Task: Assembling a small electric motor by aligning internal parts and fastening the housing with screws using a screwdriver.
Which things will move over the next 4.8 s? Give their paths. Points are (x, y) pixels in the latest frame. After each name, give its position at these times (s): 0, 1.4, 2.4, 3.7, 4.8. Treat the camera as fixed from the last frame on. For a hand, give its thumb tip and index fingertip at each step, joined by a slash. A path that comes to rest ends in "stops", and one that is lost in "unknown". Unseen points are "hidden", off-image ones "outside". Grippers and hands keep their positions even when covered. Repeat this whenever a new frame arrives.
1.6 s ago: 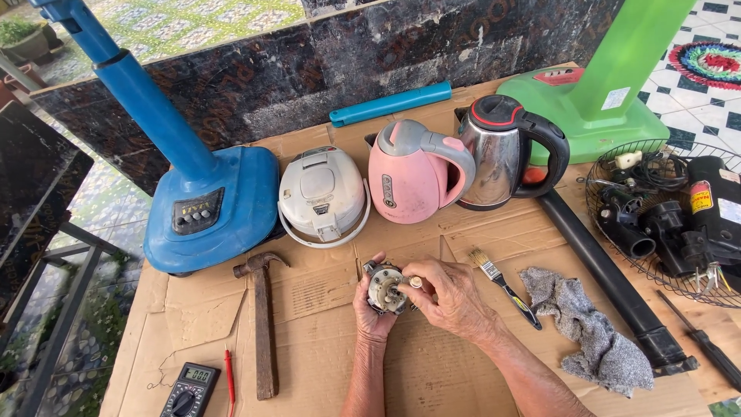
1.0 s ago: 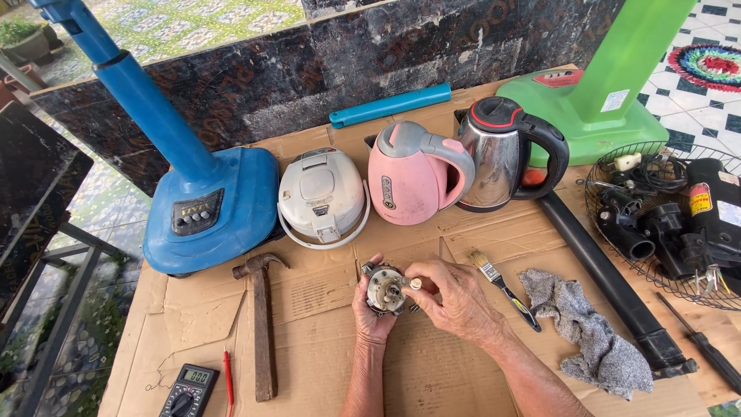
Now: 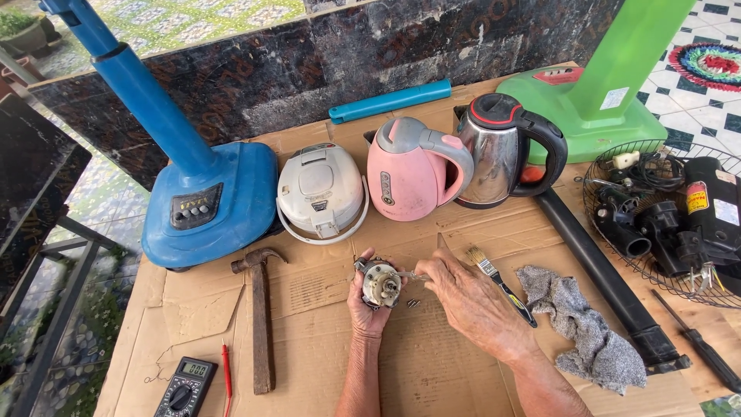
small electric motor: (380, 285) (386, 284) (385, 284) (382, 283) (397, 288)
small screwdriver with silver shaft: (418, 276) (434, 278) (432, 275) (428, 272) (452, 282)
left hand: (361, 274)/(373, 251) (366, 274)/(371, 251) (366, 277)/(371, 254) (362, 274)/(365, 252) (378, 274)/(379, 251)
right hand: (432, 283)/(425, 277) (454, 283)/(446, 272) (437, 276)/(448, 280) (440, 278)/(439, 273) (456, 285)/(459, 290)

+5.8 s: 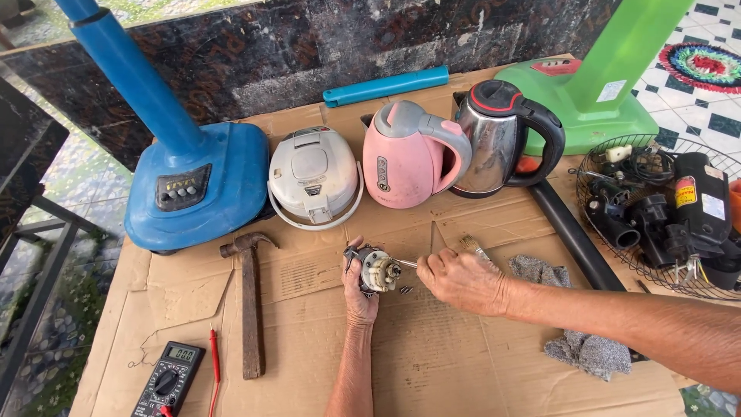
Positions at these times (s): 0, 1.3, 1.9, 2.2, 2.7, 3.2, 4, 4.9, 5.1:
small electric motor: (377, 270) (379, 273) (392, 275) (392, 275) (366, 271) (364, 269) (364, 270) (371, 264) (370, 267)
small screwdriver with silver shaft: (418, 266) (419, 264) (438, 264) (442, 270) (421, 253) (418, 266) (423, 270) (413, 271) (414, 272)
left hand: (354, 260)/(359, 239) (358, 259)/(361, 239) (373, 261)/(371, 240) (371, 261)/(370, 239) (342, 261)/(351, 241) (337, 259)/(348, 240) (336, 259)/(347, 240) (347, 253)/(354, 237) (343, 257)/(352, 239)
right hand: (434, 279)/(429, 266) (435, 273)/(432, 267) (441, 264)/(443, 273) (444, 267)/(444, 281) (423, 260)/(417, 257) (415, 273)/(413, 261) (422, 276)/(420, 264) (412, 294)/(408, 288) (412, 293)/(409, 288)

